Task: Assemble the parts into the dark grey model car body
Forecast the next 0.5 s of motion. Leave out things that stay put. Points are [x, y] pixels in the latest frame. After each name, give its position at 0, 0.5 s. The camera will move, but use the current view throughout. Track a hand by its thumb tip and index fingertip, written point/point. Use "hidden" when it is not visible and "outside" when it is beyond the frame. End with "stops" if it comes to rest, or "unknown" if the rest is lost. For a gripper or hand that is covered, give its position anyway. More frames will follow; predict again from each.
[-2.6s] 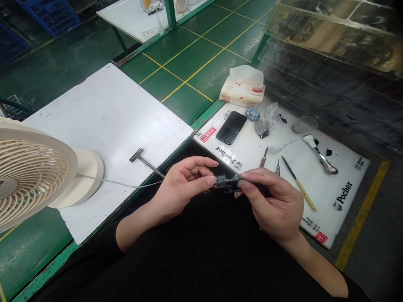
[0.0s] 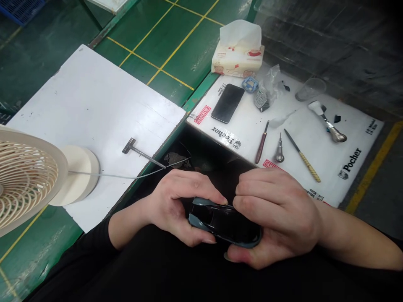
dark grey model car body: [225, 223] [222, 194]
left hand: [223, 251]/[236, 209] [225, 224]/[228, 176]
right hand: [222, 256]/[246, 228] [226, 227]/[237, 184]

